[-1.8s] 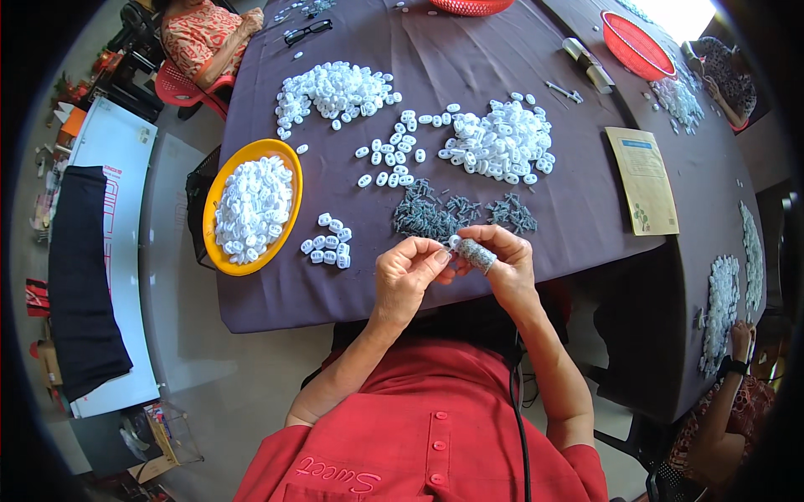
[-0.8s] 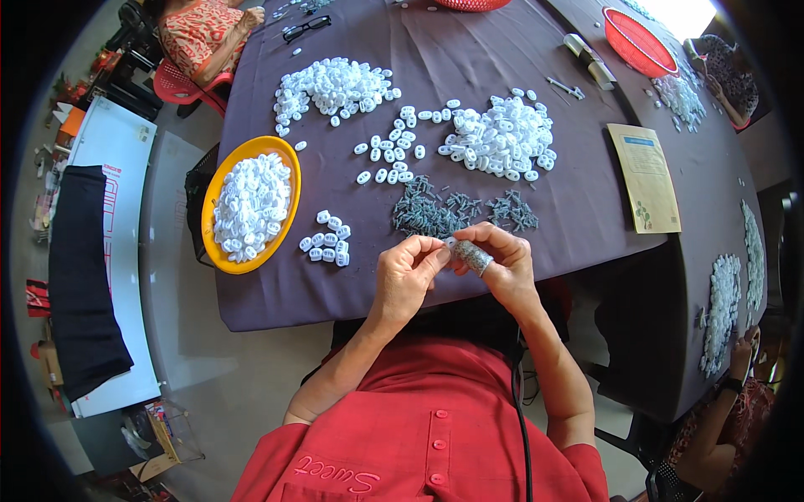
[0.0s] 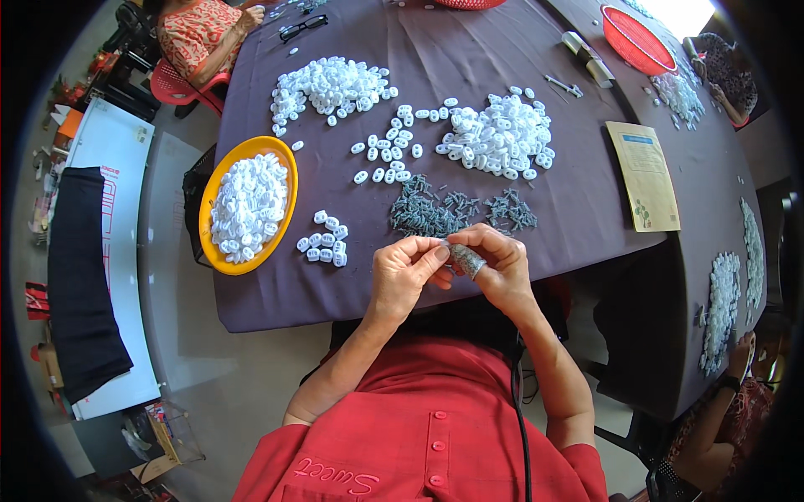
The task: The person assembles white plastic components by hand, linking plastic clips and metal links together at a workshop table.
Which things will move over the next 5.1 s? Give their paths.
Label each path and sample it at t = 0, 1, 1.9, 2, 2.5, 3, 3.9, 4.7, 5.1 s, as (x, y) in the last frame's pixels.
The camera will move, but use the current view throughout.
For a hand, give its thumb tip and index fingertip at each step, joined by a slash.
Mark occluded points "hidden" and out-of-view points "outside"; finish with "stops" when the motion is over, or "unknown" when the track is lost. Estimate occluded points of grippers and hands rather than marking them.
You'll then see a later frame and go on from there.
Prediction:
white oval plastic connector: (447, 247) (452, 259) (449, 263) (449, 264) (444, 265) (439, 268) hidden hidden hidden
left hand: (444, 248)/(448, 244) (441, 250)/(451, 255) (437, 255)/(446, 259) (437, 257)/(445, 260) (433, 255)/(446, 261) (427, 260)/(439, 262) (422, 252)/(435, 257) (351, 251)/(347, 247) (356, 244)/(352, 240)
right hand: (460, 254)/(451, 240) (439, 270)/(439, 242) (440, 273)/(440, 245) (441, 273)/(441, 248) (445, 272)/(439, 250) (438, 276)/(435, 256) (446, 267)/(436, 248) (455, 254)/(445, 243) (481, 233)/(476, 219)

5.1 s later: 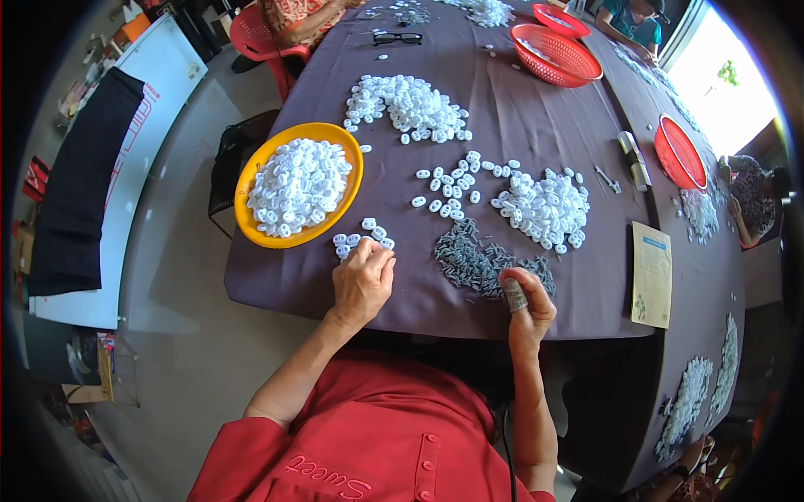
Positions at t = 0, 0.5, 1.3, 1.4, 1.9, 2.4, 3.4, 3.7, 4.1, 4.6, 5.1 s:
small white plastic clip: hidden hidden hidden hidden hidden hidden hidden hidden (493, 224) (493, 284) (489, 286)
left hand: (394, 260)/(393, 255) (485, 238)/(485, 238) (500, 276)/(495, 274) (500, 276)/(495, 277) (510, 208)/(519, 194) (469, 199)/(480, 188) (495, 178)/(491, 176) (498, 178)/(494, 176) (494, 220)/(490, 217) (484, 281)/(485, 277) (484, 283)/(489, 282)
right hand: (509, 287)/(510, 273) (513, 286)/(513, 272) (505, 293)/(507, 278) (503, 292)/(507, 277) (498, 294)/(504, 289) stops

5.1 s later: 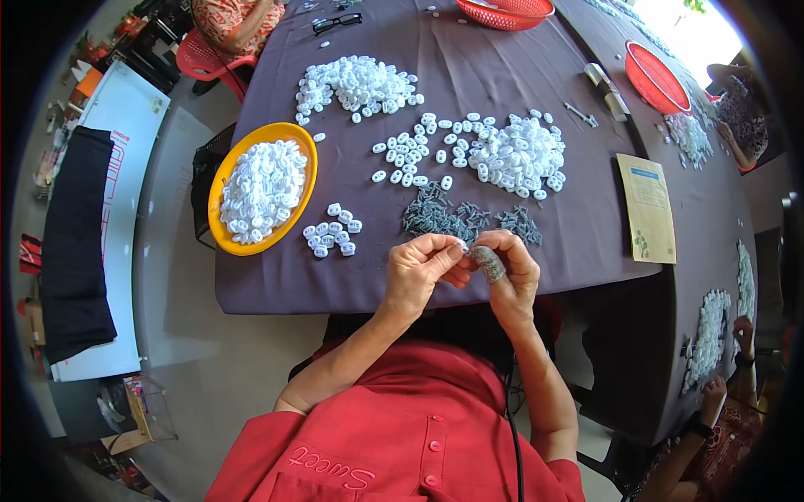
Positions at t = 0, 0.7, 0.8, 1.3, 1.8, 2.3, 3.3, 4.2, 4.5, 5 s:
white oval plastic connector: (446, 182) (446, 182) (446, 182) (446, 182) (446, 182) (446, 182) (446, 182) (446, 182) (450, 183) (449, 210)
small white plastic clip: (464, 247) (463, 247) (463, 247) (464, 252) (459, 247) (456, 249) (450, 252) (412, 243) stops
left hand: (457, 246)/(464, 243) (458, 247)/(462, 249) (457, 247)/(462, 249) (460, 249)/(462, 252) (456, 245)/(459, 247) (455, 254)/(456, 252) (448, 253)/(452, 255) (409, 243)/(414, 243) stops
right hand: (482, 253)/(481, 246) (475, 256)/(473, 250) (476, 256)/(473, 250) (477, 260)/(475, 252) (473, 257)/(468, 250) (471, 260)/(467, 255) (467, 262)/(463, 254) (478, 220)/(466, 207) (471, 184)/(447, 171) (479, 200)/(470, 186)

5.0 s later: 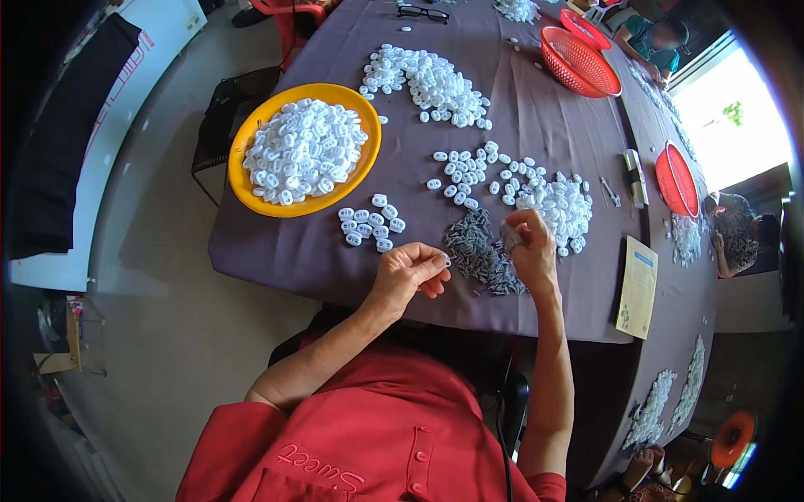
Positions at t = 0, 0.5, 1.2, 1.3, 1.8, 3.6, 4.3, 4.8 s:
white oval plastic connector: (490, 240) (486, 270) (497, 273) (498, 273) (507, 270) (492, 273) (489, 284) (483, 283)
small white plastic clip: (447, 260) (476, 257) (480, 264) (480, 267) (491, 276) hidden hidden hidden
left hand: (442, 256)/(445, 260) (470, 251)/(474, 255) (475, 259)/(477, 262) (474, 262)/(476, 263) (487, 272)/(486, 274) (483, 272)/(487, 273) (479, 277)/(483, 280) (478, 272)/(480, 279)
right hand: (512, 238)/(510, 223) (486, 280)/(487, 261) (488, 286)/(491, 279) (498, 281)/(500, 272) (511, 279)/(513, 267) (486, 286)/(501, 269) (477, 289)/(489, 267) (469, 289)/(483, 268)

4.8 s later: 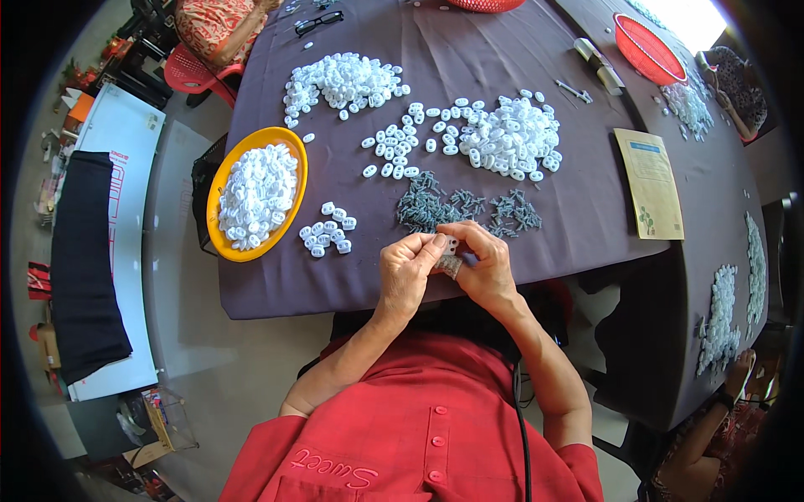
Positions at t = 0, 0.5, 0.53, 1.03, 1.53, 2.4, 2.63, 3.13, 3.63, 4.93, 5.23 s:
white oval plastic connector: (450, 245) (446, 249) (447, 248) (445, 250) (442, 250) (442, 253) (440, 251) (438, 250) stops
left hand: (439, 236)/(448, 242) (436, 236)/(442, 248) (436, 236)/(441, 248) (435, 238)/(445, 248) (430, 239)/(440, 247) (431, 241)/(442, 247) (428, 241)/(439, 246) (427, 240)/(440, 245) (429, 242)/(439, 251) stops
right hand: (439, 257)/(441, 230) (437, 260)/(438, 233) (437, 259)/(438, 233) (440, 261)/(436, 233) (438, 262)/(438, 233) (447, 260)/(436, 237) (447, 260)/(436, 233) (446, 259)/(434, 234) (445, 259)/(433, 238) (439, 266)/(441, 231) (431, 272)/(433, 237)

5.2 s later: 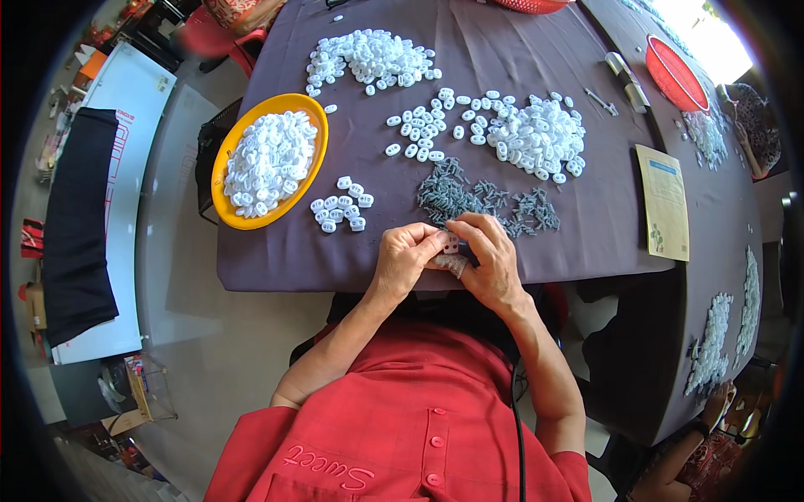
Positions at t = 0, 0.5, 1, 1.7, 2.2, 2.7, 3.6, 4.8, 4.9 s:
right hand: (446, 261)/(453, 225) (455, 254)/(452, 228) (455, 255)/(451, 229) (461, 251)/(450, 228) (460, 251)/(450, 228) (459, 253)/(450, 232) (462, 257)/(450, 237) (459, 252)/(454, 229) (460, 250)/(458, 225)

